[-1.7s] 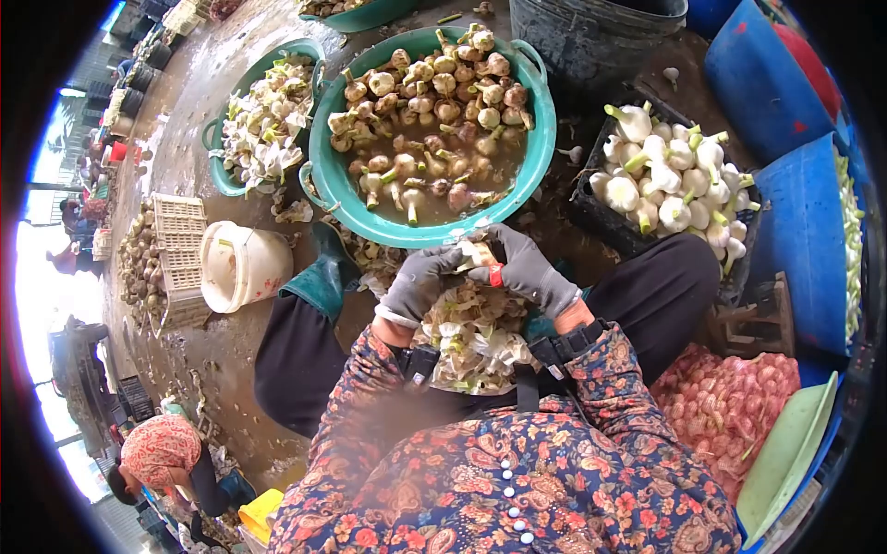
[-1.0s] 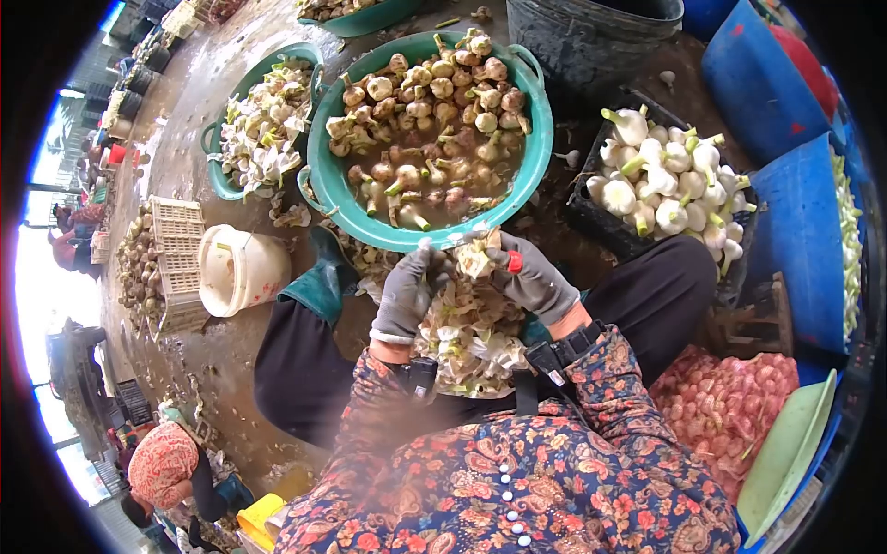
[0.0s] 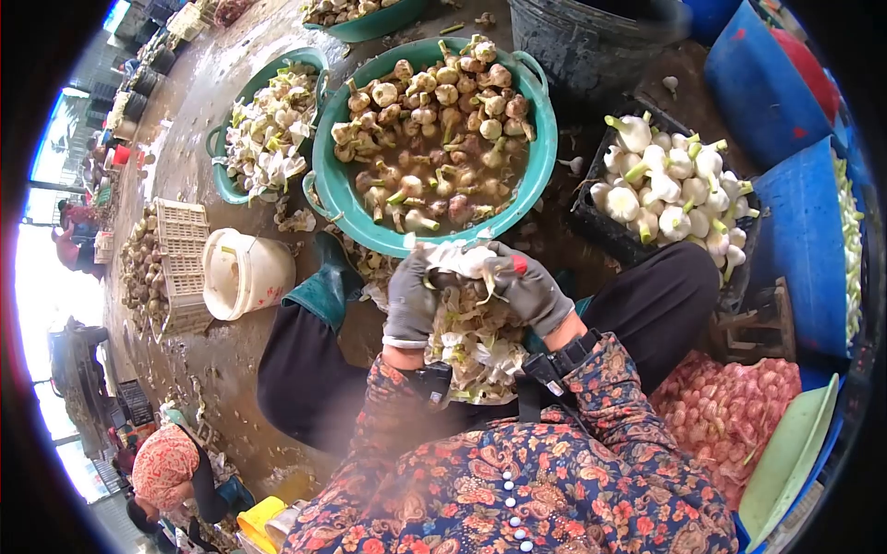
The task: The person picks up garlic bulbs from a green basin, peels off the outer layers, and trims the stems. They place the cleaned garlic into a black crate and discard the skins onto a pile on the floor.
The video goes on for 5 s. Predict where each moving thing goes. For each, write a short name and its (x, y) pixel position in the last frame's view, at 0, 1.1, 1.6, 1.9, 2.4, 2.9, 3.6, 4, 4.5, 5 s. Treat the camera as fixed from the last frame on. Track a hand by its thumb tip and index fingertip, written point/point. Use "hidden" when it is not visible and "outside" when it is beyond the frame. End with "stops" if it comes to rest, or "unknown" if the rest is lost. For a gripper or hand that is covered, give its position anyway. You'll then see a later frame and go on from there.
small white garlic bulb: (477, 260) (480, 260) (491, 265) (498, 264) outside hidden hidden hidden hidden hidden
large white garlic bulb with green stem: (417, 220) (417, 220) (419, 216) (437, 222) (483, 239) (476, 257) (475, 264) (495, 253) (504, 242) (719, 167)
left hand: (425, 245)/(435, 241) (471, 282)/(471, 272) (419, 231)/(412, 212) (446, 225)/(443, 207) (497, 262)/(479, 224) (489, 280)/(478, 247) (441, 255)/(452, 247) (438, 291)/(450, 286) (465, 261)/(455, 253) (447, 224)/(432, 221)
right hand: (488, 263)/(475, 246) (490, 255)/(478, 253) (502, 242)/(485, 251) (504, 241)/(496, 243) (498, 221)/(509, 235) (501, 232)/(483, 249) (481, 263)/(470, 242) (511, 228)/(501, 236) (515, 228)/(501, 233) (636, 167)/(589, 147)

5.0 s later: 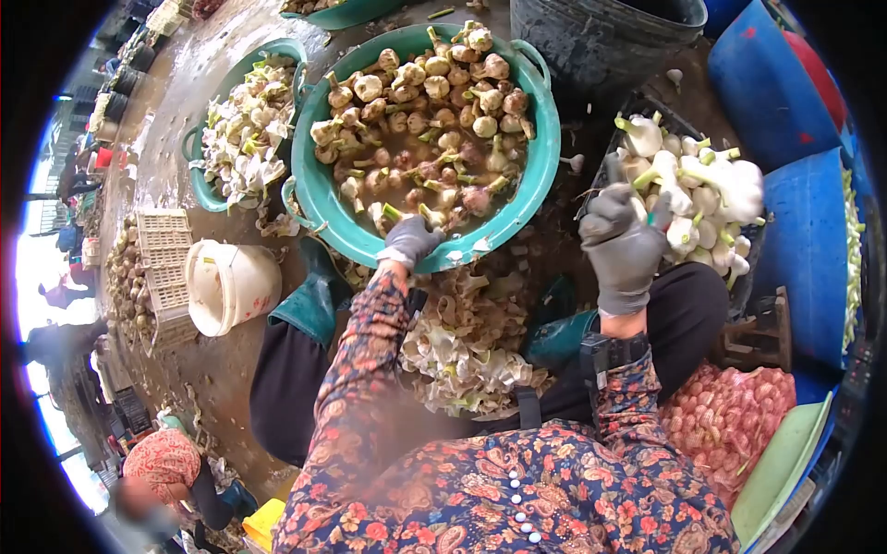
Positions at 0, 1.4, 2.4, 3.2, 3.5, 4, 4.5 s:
purplish garlic bulb with long stem: hidden (484, 286) (477, 280) (526, 286) (503, 316) (507, 331) (511, 348)
small pale garlic bulb: hidden (477, 229) (477, 229) (484, 212) (489, 257) (471, 304) (481, 308)
small paring knife: (614, 172) (495, 262) hidden (521, 230) (506, 248) (487, 266) (487, 268)
left hand: (440, 233)/(424, 229) (502, 314)/(465, 258) (450, 307)/(457, 301) (481, 222)/(470, 221) (492, 264)/(483, 235) (481, 307)/(469, 277) (468, 292)/(463, 257)
right hand: (658, 192)/(609, 168) (496, 262)/(476, 271) (502, 244)/(492, 244) (523, 231)/(524, 230) (504, 236)/(487, 252) (478, 275)/(483, 274) (479, 286)/(464, 283)

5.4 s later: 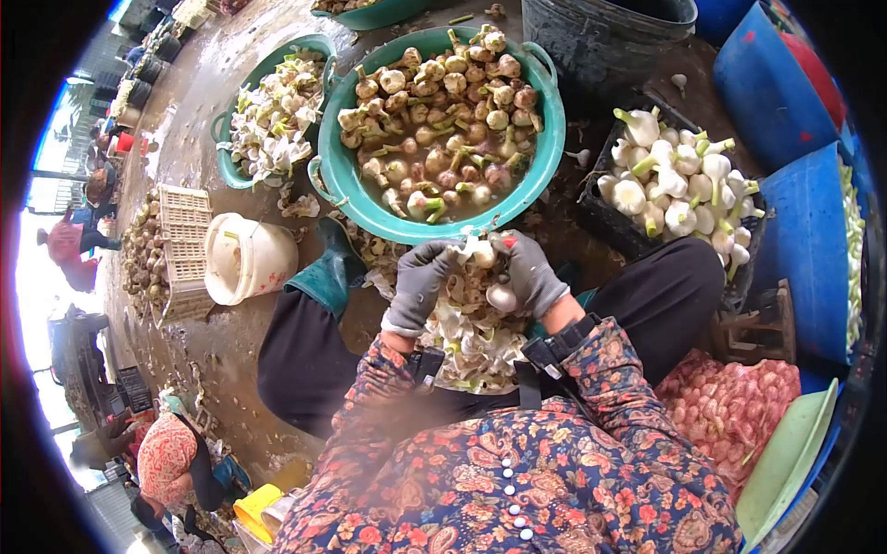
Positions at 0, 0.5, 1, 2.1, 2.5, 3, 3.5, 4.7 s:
small pale garlic bulb: (481, 252) (493, 228) (494, 219) hidden hidden hidden hidden hidden
cream garlic bulb with thick stem: hidden hidden hidden (489, 240) (489, 248) (486, 249) (496, 229) (465, 231)
left hand: (452, 253)/(458, 249) (472, 273)/(462, 253) (449, 248)/(441, 247) (505, 259)/(492, 228) (498, 263)/(483, 232) (458, 240)/(468, 239) (473, 284)/(473, 275) (442, 220)/(484, 228)
right hand: (489, 242)/(486, 240) (507, 223)/(495, 230) (506, 220)/(497, 230) (495, 227)/(510, 236) (502, 223)/(480, 241) (484, 253)/(477, 228) (512, 214)/(502, 212) (501, 213)/(487, 233)

